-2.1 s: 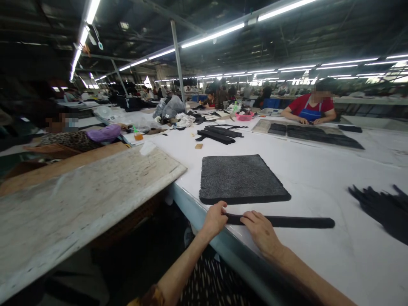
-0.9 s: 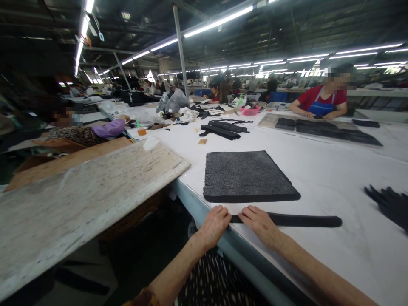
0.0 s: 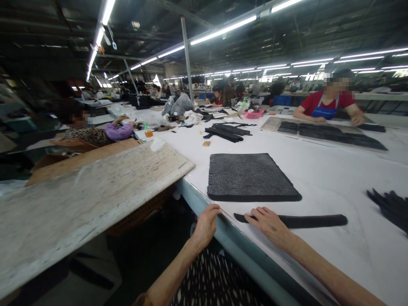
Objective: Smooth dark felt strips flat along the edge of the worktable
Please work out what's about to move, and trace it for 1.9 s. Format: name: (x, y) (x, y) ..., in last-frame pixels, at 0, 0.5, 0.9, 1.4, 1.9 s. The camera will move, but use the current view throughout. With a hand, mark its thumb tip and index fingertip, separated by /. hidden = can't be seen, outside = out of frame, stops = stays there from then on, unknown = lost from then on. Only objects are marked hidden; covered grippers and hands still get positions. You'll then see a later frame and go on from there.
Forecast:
long black felt strip: (289, 221) (270, 218) (264, 222) (245, 229) (236, 232)
left hand: (215, 215)/(224, 215) (223, 216)/(222, 223) (215, 220)/(213, 227) (203, 227)/(200, 236) (194, 231)/(195, 235)
right hand: (254, 219)/(244, 217) (238, 222)/(232, 220) (257, 221)/(249, 222) (263, 226)/(254, 225) (246, 228)/(242, 231)

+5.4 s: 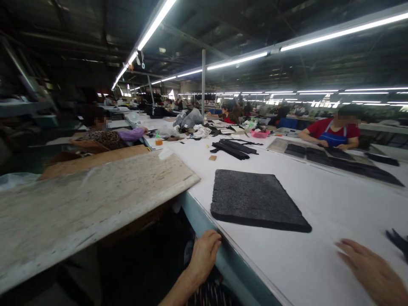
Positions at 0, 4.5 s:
left hand: (218, 240)/(224, 241) (237, 227)/(241, 235)
right hand: (331, 249)/(319, 238) (268, 240)/(267, 242)

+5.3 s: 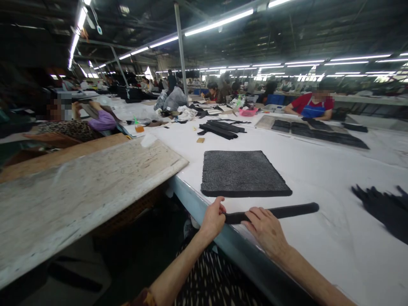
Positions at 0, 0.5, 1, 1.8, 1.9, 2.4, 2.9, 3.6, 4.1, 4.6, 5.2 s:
long black felt strip: (272, 213) (269, 214) (269, 215) (271, 214) (271, 214) (272, 215) (266, 214) (255, 215) (240, 223) (227, 225) (225, 226)
left hand: (221, 218)/(226, 201) (216, 212)/(221, 202) (220, 206)/(224, 211) (221, 218)/(223, 220) (221, 220)/(223, 220) (211, 216)/(221, 215) (209, 207)/(212, 213) (209, 216)/(208, 222) (195, 225)/(193, 232) (186, 230)/(184, 235) (225, 223)/(223, 228)
right hand: (244, 218)/(245, 217) (237, 212)/(236, 215) (238, 209)/(236, 214) (239, 215)/(233, 214) (238, 215)/(230, 213) (242, 215)/(232, 212) (232, 218)/(223, 214) (247, 215)/(239, 215) (256, 219)/(247, 218) (234, 223)/(231, 225) (245, 221)/(241, 223)

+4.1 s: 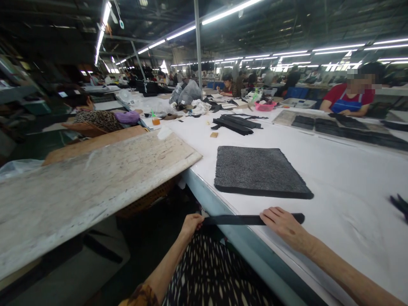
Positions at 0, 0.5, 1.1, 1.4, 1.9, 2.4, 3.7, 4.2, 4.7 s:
long black felt strip: (252, 220) (238, 220) (236, 221) (237, 221) (212, 225) (211, 227) hidden hidden (384, 214)
left hand: (206, 217)/(204, 222) (197, 220)/(196, 225) (238, 219)/(235, 223) (237, 218)/(235, 224) (217, 224)/(214, 229) (212, 226)/(209, 233) unknown
right hand: (270, 219)/(260, 216) (246, 219)/(243, 221) (258, 218)/(254, 221) (278, 221)/(267, 219) (249, 220)/(244, 222) (266, 217)/(258, 218) unknown

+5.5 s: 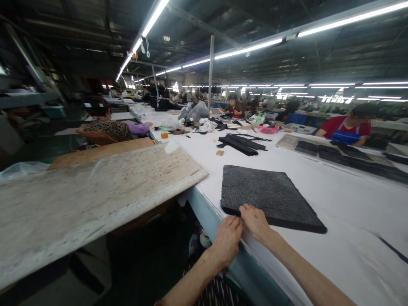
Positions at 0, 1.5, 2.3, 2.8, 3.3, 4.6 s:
long black felt strip: hidden outside (290, 241) (291, 240) (292, 239) (306, 256)
left hand: (236, 234)/(244, 228) (220, 216)/(231, 209) unknown
right hand: (246, 213)/(242, 216) outside (297, 244)/(299, 244) outside outside (265, 234)/(259, 234)

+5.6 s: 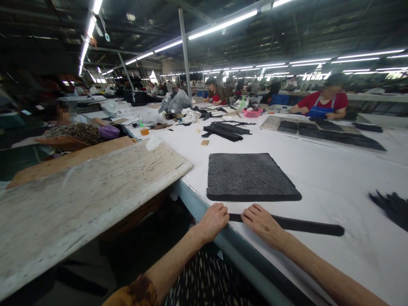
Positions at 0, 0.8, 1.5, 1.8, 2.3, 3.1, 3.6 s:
long black felt strip: (284, 223) (284, 225) (274, 224) (269, 221) (255, 228) (235, 231) (231, 233)
left hand: (225, 221)/(225, 222) (211, 217)/(222, 217) (221, 218)/(219, 225) (218, 220)/(217, 227) (207, 225)/(205, 234) (209, 228)/(210, 234) (229, 230)/(228, 235)
right hand: (248, 218)/(243, 221) (252, 220)/(238, 215) (243, 224)/(234, 221) (247, 223)/(240, 222) (261, 226)/(253, 227) (241, 231)/(238, 233) (262, 227)/(256, 229)

